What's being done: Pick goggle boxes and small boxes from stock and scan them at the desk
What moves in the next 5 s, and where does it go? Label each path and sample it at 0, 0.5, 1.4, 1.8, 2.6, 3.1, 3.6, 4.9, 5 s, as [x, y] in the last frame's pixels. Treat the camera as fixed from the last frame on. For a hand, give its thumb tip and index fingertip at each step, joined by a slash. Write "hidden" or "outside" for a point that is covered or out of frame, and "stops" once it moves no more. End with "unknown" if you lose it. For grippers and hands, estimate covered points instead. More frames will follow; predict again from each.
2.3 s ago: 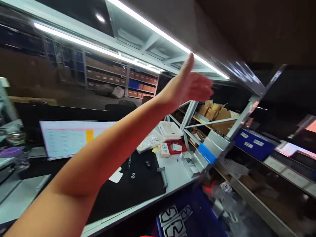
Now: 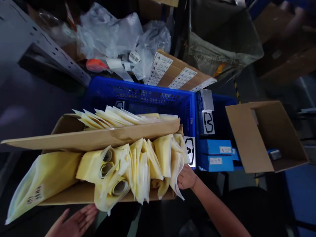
bag with two yellow label rolls: [99, 165] [99, 165] [88, 169] [55, 178] [47, 178] [68, 172] [66, 173] [51, 183] [51, 183]
bag with one yellow label roll: [115, 187] [115, 187] [115, 187] [115, 187] [108, 182] [105, 190] [101, 188] [59, 190] [71, 185]
right hand: [174, 180]/[175, 181] [186, 189]/[180, 185] [99, 180]/[96, 173] [21, 233]/[25, 215] [90, 206]/[95, 187] outside/[53, 233] [96, 220]/[102, 196] unknown

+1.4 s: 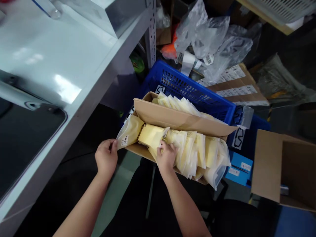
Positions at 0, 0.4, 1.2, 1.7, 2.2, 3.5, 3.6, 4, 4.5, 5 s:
bag with two yellow label rolls: [154, 137] [140, 134] [144, 134] [145, 134] [145, 134] [136, 137] stops
bag with one yellow label roll: [162, 154] [162, 154] [165, 151] [166, 156] [167, 154] [155, 146] [156, 145] [153, 142] [153, 142] hidden
left hand: [116, 141]/[117, 142] [137, 145]/[132, 138] [144, 143]/[142, 138] [146, 138]/[143, 129] [141, 139]/[138, 130] [149, 149]/[154, 147] [149, 149]/[154, 147] [149, 148]/[155, 146] [153, 152]/[157, 151] unknown
right hand: [159, 148]/[159, 142] [122, 160]/[121, 150] [152, 162]/[154, 150] [144, 176]/[141, 168] [159, 172]/[166, 160] unknown

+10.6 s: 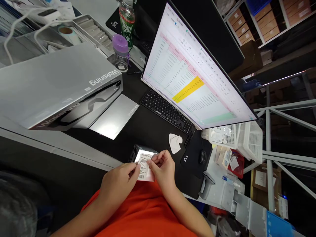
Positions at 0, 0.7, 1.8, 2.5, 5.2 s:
small silver goggle box: [144, 161] [144, 161] [143, 163] [146, 154] [111, 111]
yellow label backing paper: hidden hidden hidden [163, 179] [154, 178]
left hand: [139, 165]/[131, 179] [140, 164]/[130, 178] [133, 179]/[123, 180] [156, 166]/[159, 146] unknown
right hand: [148, 161]/[158, 160] [148, 160]/[157, 160] [140, 182]/[147, 168] [163, 185]/[164, 174] [92, 157]/[119, 127]

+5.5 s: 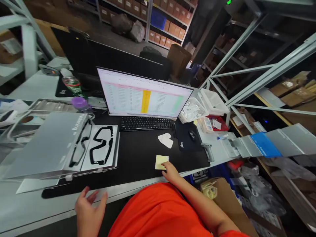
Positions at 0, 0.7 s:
yellow label backing paper: [162, 162] [175, 161]
left hand: [107, 189]/[90, 185] [167, 166]/[165, 162]
right hand: [163, 172]/[159, 165] [184, 191]/[182, 185]

